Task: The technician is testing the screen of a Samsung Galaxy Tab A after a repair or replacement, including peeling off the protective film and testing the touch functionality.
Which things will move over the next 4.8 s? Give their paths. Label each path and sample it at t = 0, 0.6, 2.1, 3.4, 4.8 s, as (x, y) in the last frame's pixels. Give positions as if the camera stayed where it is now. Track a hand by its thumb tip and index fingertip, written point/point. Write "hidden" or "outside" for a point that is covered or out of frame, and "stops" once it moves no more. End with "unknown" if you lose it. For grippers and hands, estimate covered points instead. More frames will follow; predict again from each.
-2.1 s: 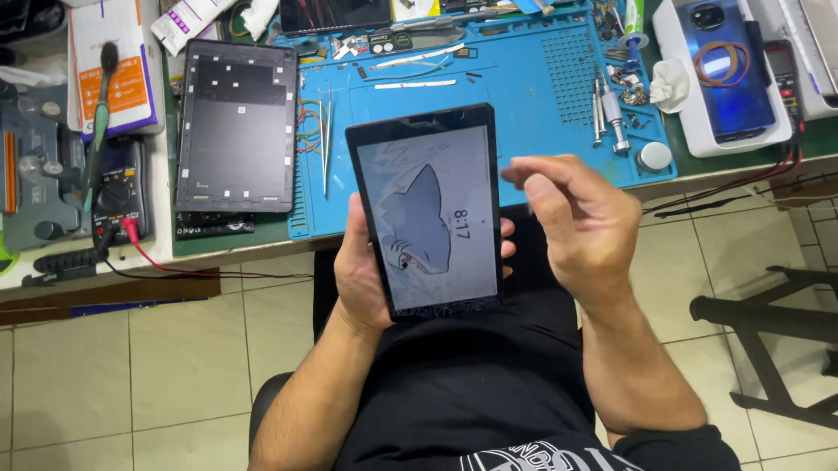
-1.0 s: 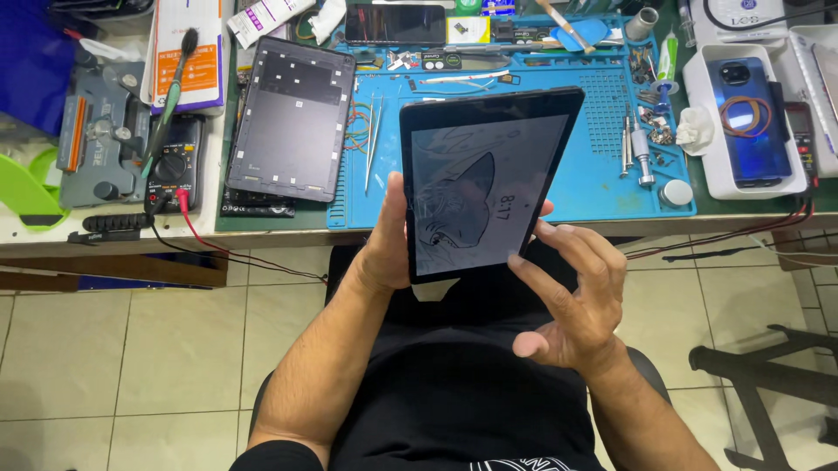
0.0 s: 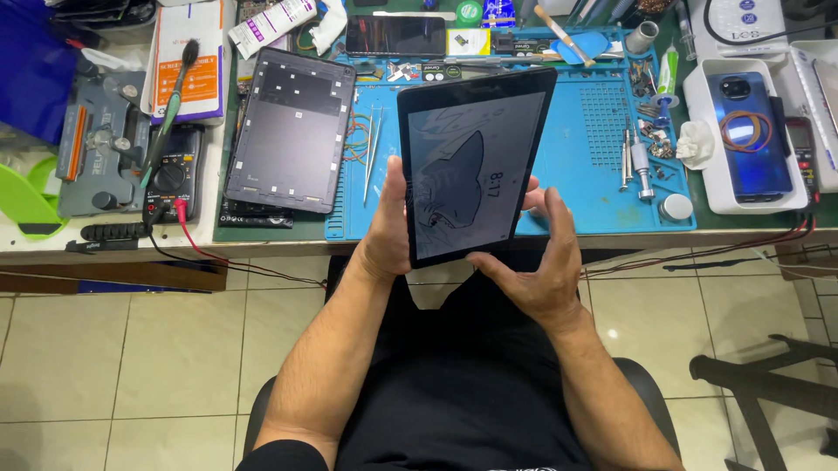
black tablet: (470, 171) (461, 168) (457, 169) (444, 170) (449, 239)
left hand: (385, 161)/(464, 144) (385, 166)/(455, 140) (383, 166)/(454, 139) (368, 140)/(441, 129) (391, 202)/(497, 230)
right hand: (469, 251)/(557, 189) (470, 255)/(557, 189) (495, 257)/(551, 188) (536, 176)/(532, 150) (514, 181)/(507, 179)

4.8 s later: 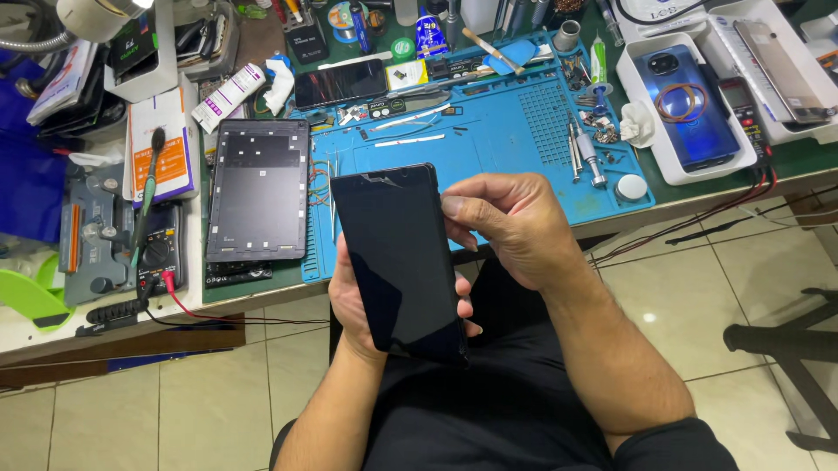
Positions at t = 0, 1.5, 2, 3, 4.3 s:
black tablet: (402, 267) (403, 236) (397, 244) (401, 243) (368, 236)
left hand: (345, 243)/(443, 251) (346, 248)/(413, 216) (337, 250)/(410, 232) (337, 248)/(436, 223) (318, 256)/(388, 204)
right hand: (448, 204)/(442, 202) (399, 362)/(383, 275) (456, 323)/(458, 246) (453, 346)/(444, 273) (423, 335)/(450, 278)

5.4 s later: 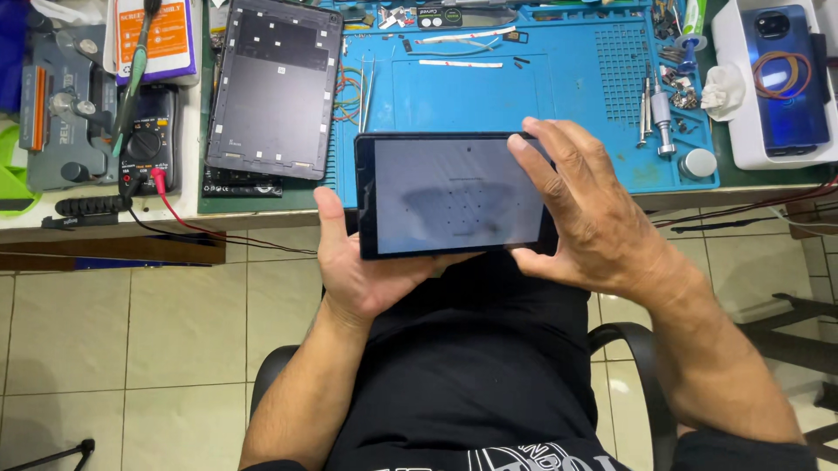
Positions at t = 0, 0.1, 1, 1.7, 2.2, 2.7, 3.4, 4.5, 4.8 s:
left hand: (313, 188)/(444, 169) (334, 191)/(447, 179) (354, 190)/(456, 174) stops
right hand: (510, 244)/(514, 146) (523, 237)/(508, 147) (451, 299)/(463, 203) (472, 291)/(482, 217) (479, 305)/(497, 230) (460, 306)/(473, 227) (455, 292)/(471, 212) (461, 295)/(474, 225) (456, 290)/(471, 215)

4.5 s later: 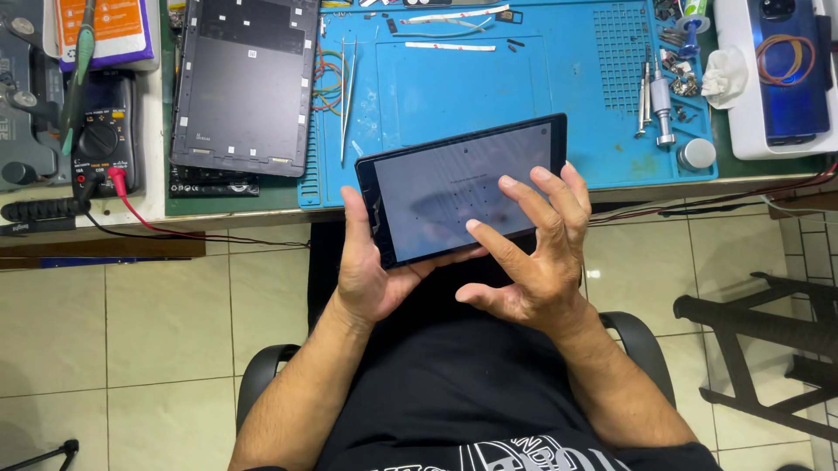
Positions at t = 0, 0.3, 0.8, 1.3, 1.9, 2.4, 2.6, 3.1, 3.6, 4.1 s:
right hand: (456, 303)/(469, 227) (451, 298)/(466, 216) (450, 298)/(460, 221) (472, 261)/(485, 187) (469, 302)/(479, 222) (502, 287)/(509, 222) (508, 277)/(526, 205) (488, 320)/(490, 232) (485, 321)/(488, 237) (481, 321)/(483, 236)

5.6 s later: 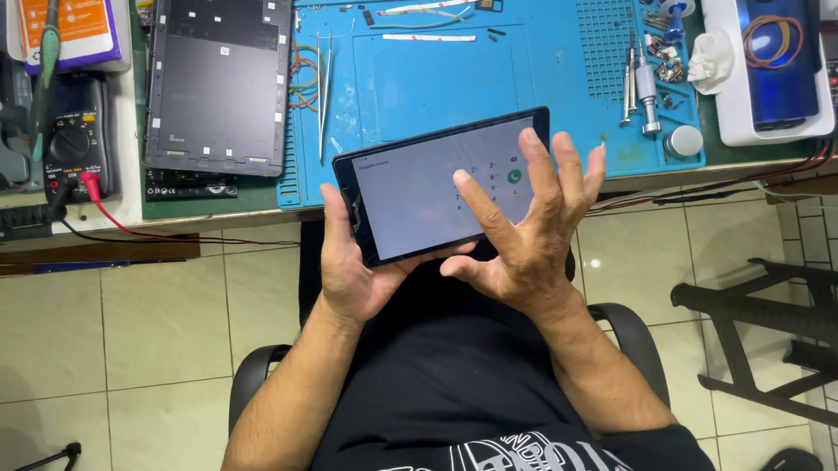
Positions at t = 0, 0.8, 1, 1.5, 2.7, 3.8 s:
right hand: (440, 276)/(456, 180) (464, 269)/(481, 184) (443, 275)/(458, 191) (471, 273)/(486, 193) (462, 284)/(474, 211) (495, 284)/(502, 216)

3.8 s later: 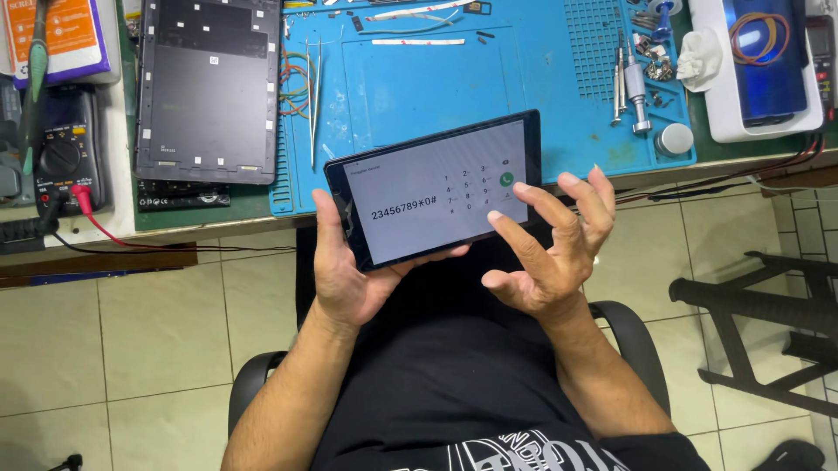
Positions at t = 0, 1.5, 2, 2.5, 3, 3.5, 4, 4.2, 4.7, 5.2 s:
right hand: (486, 288)/(493, 219) (484, 250)/(501, 170) (500, 248)/(500, 171) (504, 248)/(501, 171) (544, 239)/(559, 157) (544, 236)/(557, 159) (539, 233)/(555, 160) (537, 232)/(553, 159) (543, 234)/(556, 160) (549, 235)/(563, 159)

